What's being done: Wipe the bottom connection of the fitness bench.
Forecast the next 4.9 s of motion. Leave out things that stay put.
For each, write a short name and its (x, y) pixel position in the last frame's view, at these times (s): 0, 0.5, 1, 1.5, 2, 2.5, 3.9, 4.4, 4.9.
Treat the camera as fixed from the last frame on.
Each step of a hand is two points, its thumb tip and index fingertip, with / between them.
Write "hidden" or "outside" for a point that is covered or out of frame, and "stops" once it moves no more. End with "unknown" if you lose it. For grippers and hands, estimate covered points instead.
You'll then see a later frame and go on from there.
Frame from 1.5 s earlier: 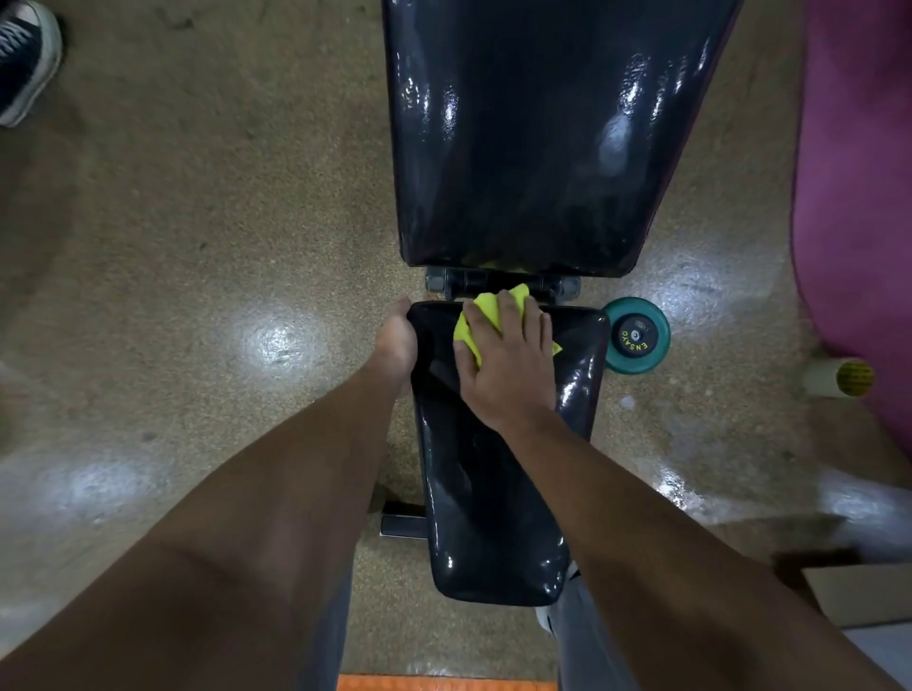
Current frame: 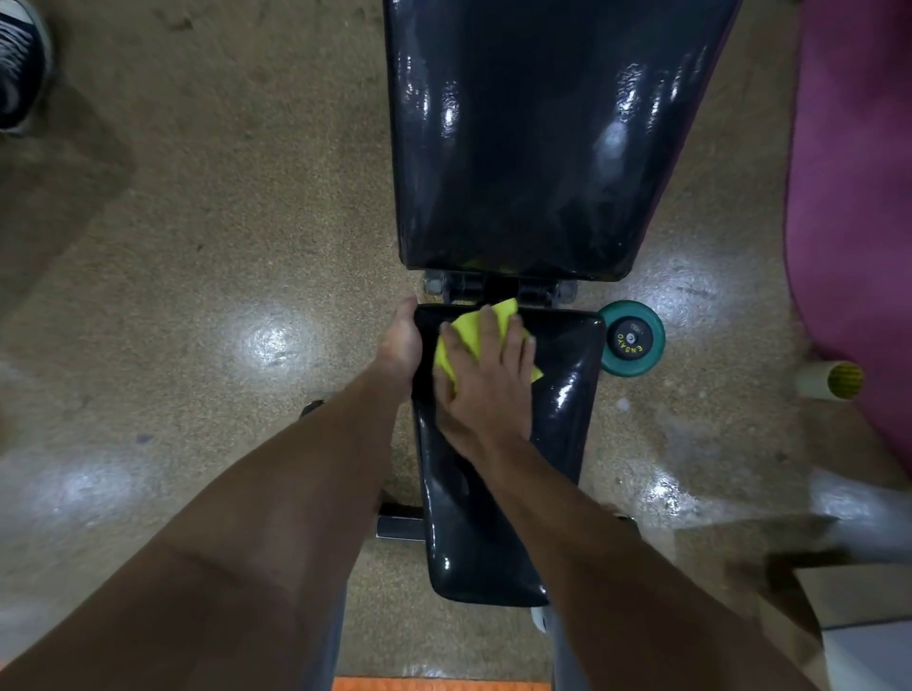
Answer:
yellow cleaning cloth: (482, 339) (521, 355) (537, 374) (561, 403) (565, 392) (551, 386) (484, 428) (535, 440) (535, 503)
left hand: (417, 300)/(451, 328) (408, 293)/(418, 314) (411, 289)/(430, 316) (404, 297)/(419, 326) (414, 303)/(444, 339) (405, 305)/(439, 337) (401, 320)/(454, 339) (407, 328)/(460, 348) (405, 331)/(454, 350)
right hand: (442, 367)/(449, 324) (482, 374)/(493, 334) (500, 396)/(510, 354) (527, 423)/(539, 380) (529, 403)/(545, 363) (508, 401)/(525, 360) (448, 467)/(449, 422) (495, 462)/(510, 415) (496, 538)/(507, 486)

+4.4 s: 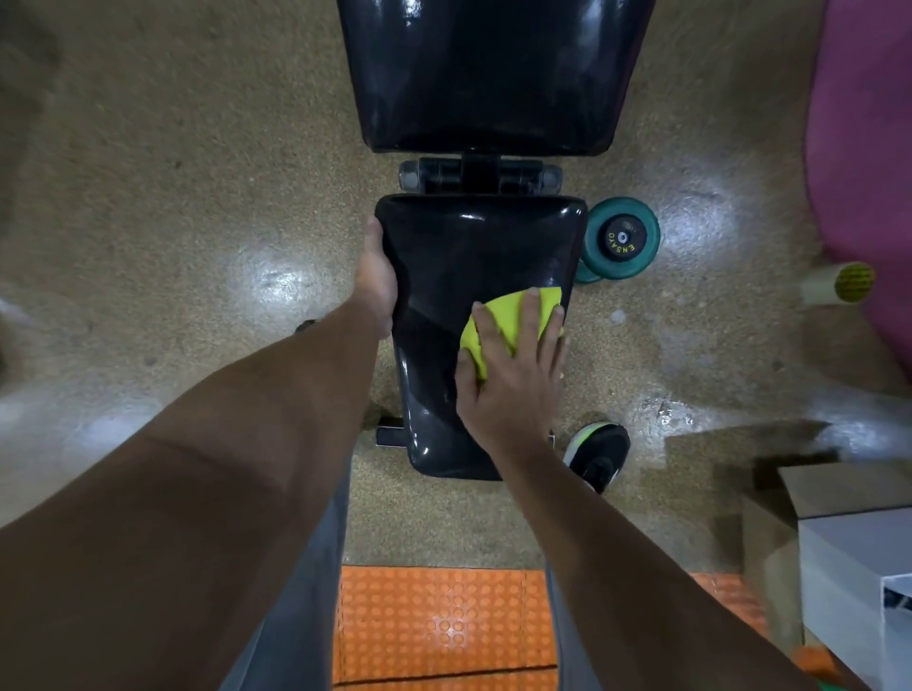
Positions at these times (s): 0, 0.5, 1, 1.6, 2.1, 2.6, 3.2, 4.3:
yellow cleaning cloth: (509, 328) (508, 388) (510, 400) (473, 387) (435, 413) (449, 430) (582, 356) (634, 239)
left hand: (377, 219)/(435, 244) (375, 223)/(430, 247) (377, 220)/(424, 249) (377, 224)/(429, 248) (379, 215)/(425, 250) (381, 213)/(420, 256) (418, 231)/(401, 217) (614, 214)/(585, 215)
right hand: (468, 350)/(484, 305) (469, 421)/(481, 374) (477, 435)/(483, 388) (429, 423)/(436, 376) (413, 464)/(398, 423) (434, 479)/(414, 430) (586, 340)/(578, 338) (664, 214)/(663, 205)

